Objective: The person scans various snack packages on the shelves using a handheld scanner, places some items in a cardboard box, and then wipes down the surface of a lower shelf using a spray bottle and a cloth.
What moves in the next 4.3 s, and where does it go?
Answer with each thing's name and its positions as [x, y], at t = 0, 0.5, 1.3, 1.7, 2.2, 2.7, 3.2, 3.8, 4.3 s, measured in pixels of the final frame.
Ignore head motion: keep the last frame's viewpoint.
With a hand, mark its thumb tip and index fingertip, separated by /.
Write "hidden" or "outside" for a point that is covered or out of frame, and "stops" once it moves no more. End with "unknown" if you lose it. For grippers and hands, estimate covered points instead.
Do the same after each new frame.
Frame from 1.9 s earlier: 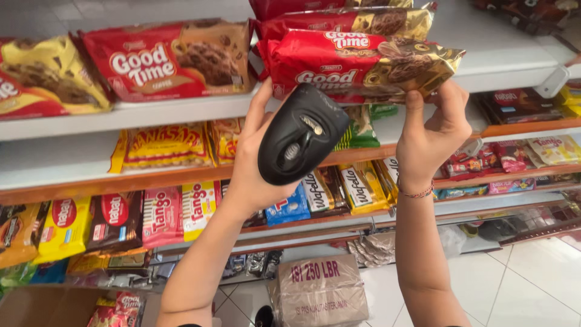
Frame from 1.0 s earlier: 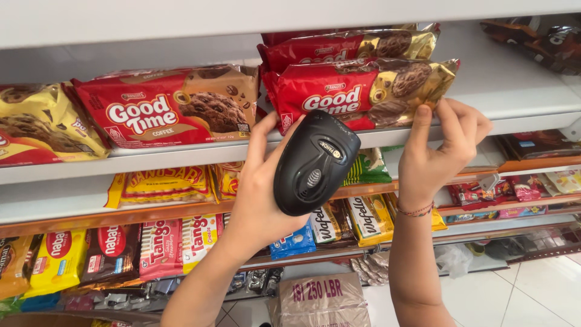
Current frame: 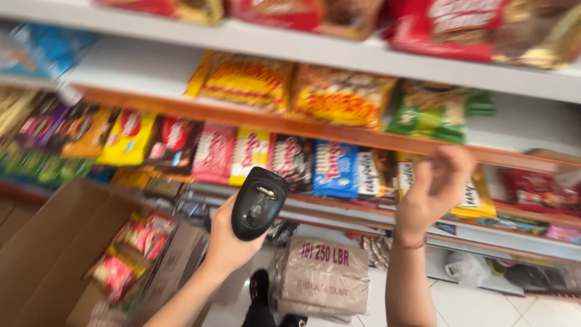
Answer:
black handheld barcode scanner: [259, 203] [101, 254] [149, 232] [162, 227] [150, 235] [72, 258] [149, 249] [305, 300] [328, 287]
red and blue Good Time Rainbow cookie pack: hidden [133, 240] [169, 224] [174, 229] [158, 229] [99, 230] [200, 223] [336, 232] [377, 257]
left hand: [268, 219]/[263, 194] [119, 264]/[105, 260] [157, 239]/[158, 236] [168, 236]/[170, 231] [156, 247]/[156, 244] [85, 268]/[90, 250] [160, 272]/[162, 224] [301, 319]/[307, 296] [337, 318]/[332, 275]
right hand: [425, 160]/[439, 150] [215, 221]/[213, 210] [178, 243]/[187, 229] [180, 247]/[185, 222] [157, 246]/[166, 216] [116, 254]/[122, 220] [234, 249]/[235, 221] [362, 265]/[346, 239] [365, 297]/[393, 270]

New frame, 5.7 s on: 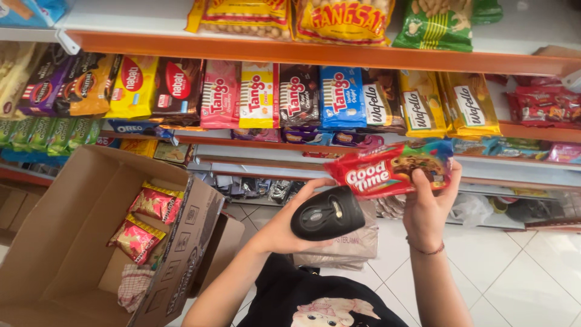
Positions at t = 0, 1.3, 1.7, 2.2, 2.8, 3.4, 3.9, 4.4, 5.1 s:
black handheld barcode scanner: [327, 214] [490, 106] outside outside outside [413, 133] [207, 214] [101, 259] [126, 249]
red and blue Good Time Rainbow cookie pack: [392, 169] outside outside outside outside outside hidden hidden hidden
left hand: [330, 251]/[337, 185] [476, 141]/[513, 55] outside outside outside [418, 153]/[417, 126] [219, 232]/[212, 222] [123, 264]/[114, 262] [134, 249]/[135, 255]
right hand: [417, 172]/[437, 157] outside outside outside outside [478, 109]/[500, 90] [246, 204]/[242, 189] [202, 220]/[194, 211] [131, 220]/[134, 215]

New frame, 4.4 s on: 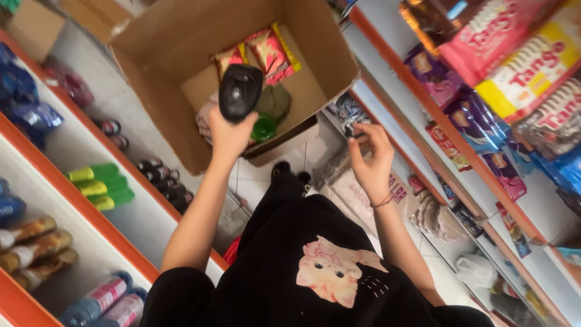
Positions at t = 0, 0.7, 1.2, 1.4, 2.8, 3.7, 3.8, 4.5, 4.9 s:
black handheld barcode scanner: [241, 93] [221, 72] [235, 61] [238, 58] [353, 103] [480, 261] [498, 265] [496, 230] [490, 224]
red and yellow Garuda peanut bag: [229, 61] [229, 61] [239, 71] [241, 69] [440, 92] [558, 248] outside [530, 279] [553, 256]
left hand: [255, 114]/[248, 104] [229, 78]/[225, 83] [238, 73]/[233, 65] [242, 71]/[243, 67] [353, 137]/[367, 75] [461, 268]/[493, 257] [480, 275]/[519, 263] [472, 258]/[518, 237] [466, 246]/[531, 210]
right hand: [352, 140]/[355, 127] [256, 58]/[258, 53] [266, 83]/[267, 79] [264, 77]/[266, 79] [399, 125]/[429, 98] [534, 257]/[556, 255] [533, 261]/[563, 262] [521, 286]/[533, 246] [489, 240]/[536, 246]

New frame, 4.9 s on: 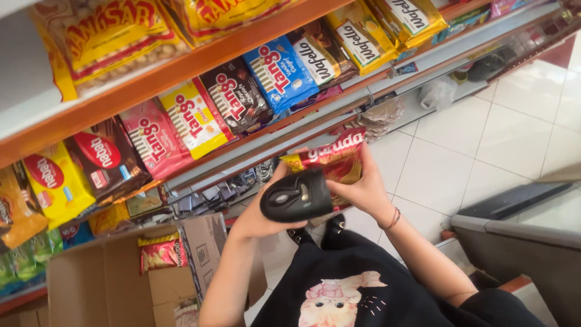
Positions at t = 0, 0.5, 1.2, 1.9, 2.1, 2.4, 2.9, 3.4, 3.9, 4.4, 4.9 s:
black handheld barcode scanner: [296, 196] [301, 135] outside outside outside [380, 79] [265, 219] [192, 320] [135, 299] [166, 262] [166, 259]
red and yellow Garuda peanut bag: [331, 159] [361, 146] outside outside outside outside hidden hidden hidden hidden hidden
left hand: [307, 226]/[297, 154] [321, 163]/[317, 130] [444, 22]/outside outside outside [386, 105]/[376, 67] [282, 231]/[266, 214] [215, 317]/[199, 320] [154, 296]/[151, 297] [177, 261]/[175, 259] [179, 258]/[178, 257]
right hand: [325, 182]/[341, 144] [362, 171]/[369, 125] outside outside outside outside [292, 184]/[285, 172] [233, 241]/[221, 237] [137, 265]/[131, 259] [169, 243]/[158, 235] [168, 242]/[169, 236]

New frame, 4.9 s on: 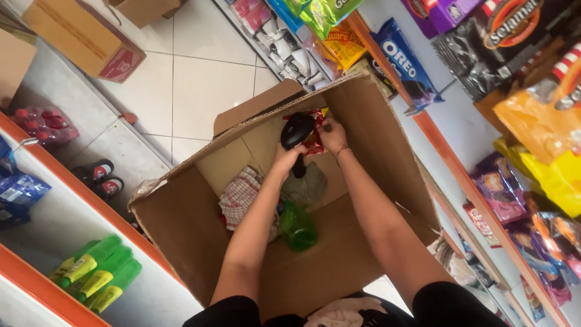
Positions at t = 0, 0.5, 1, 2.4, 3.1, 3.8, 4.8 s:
black handheld barcode scanner: [297, 132] [270, 159] outside outside outside outside outside
red and yellow Garuda peanut bag: [315, 132] [324, 144] [471, 323] outside outside outside outside
left hand: [305, 150]/[303, 145] [285, 180]/[290, 146] outside outside outside outside outside
right hand: [316, 125]/[322, 123] [334, 162]/[337, 157] [429, 317]/[442, 326] outside outside outside outside

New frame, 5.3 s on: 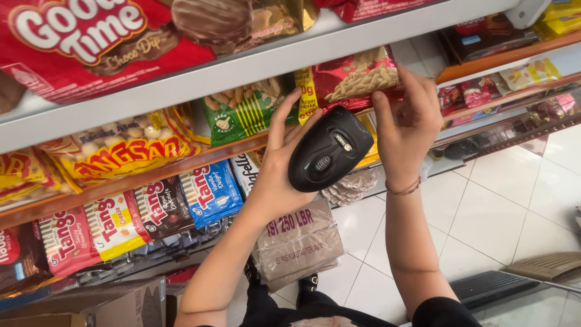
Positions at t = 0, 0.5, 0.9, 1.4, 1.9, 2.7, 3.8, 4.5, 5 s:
black handheld barcode scanner: [329, 150] [331, 149] [328, 136] [320, 155] [297, 220] outside outside outside outside
green spray bottle: hidden hidden hidden hidden hidden outside outside [99, 326] [99, 326]
left hand: [329, 175]/[323, 111] [324, 183]/[324, 111] [327, 161]/[325, 114] [317, 182]/[316, 133] [302, 241]/[295, 212] outside outside outside outside
right hand: [378, 92]/[397, 63] [372, 96]/[389, 77] [368, 92]/[379, 72] [366, 106]/[383, 82] [343, 152]/[356, 134] outside outside outside outside

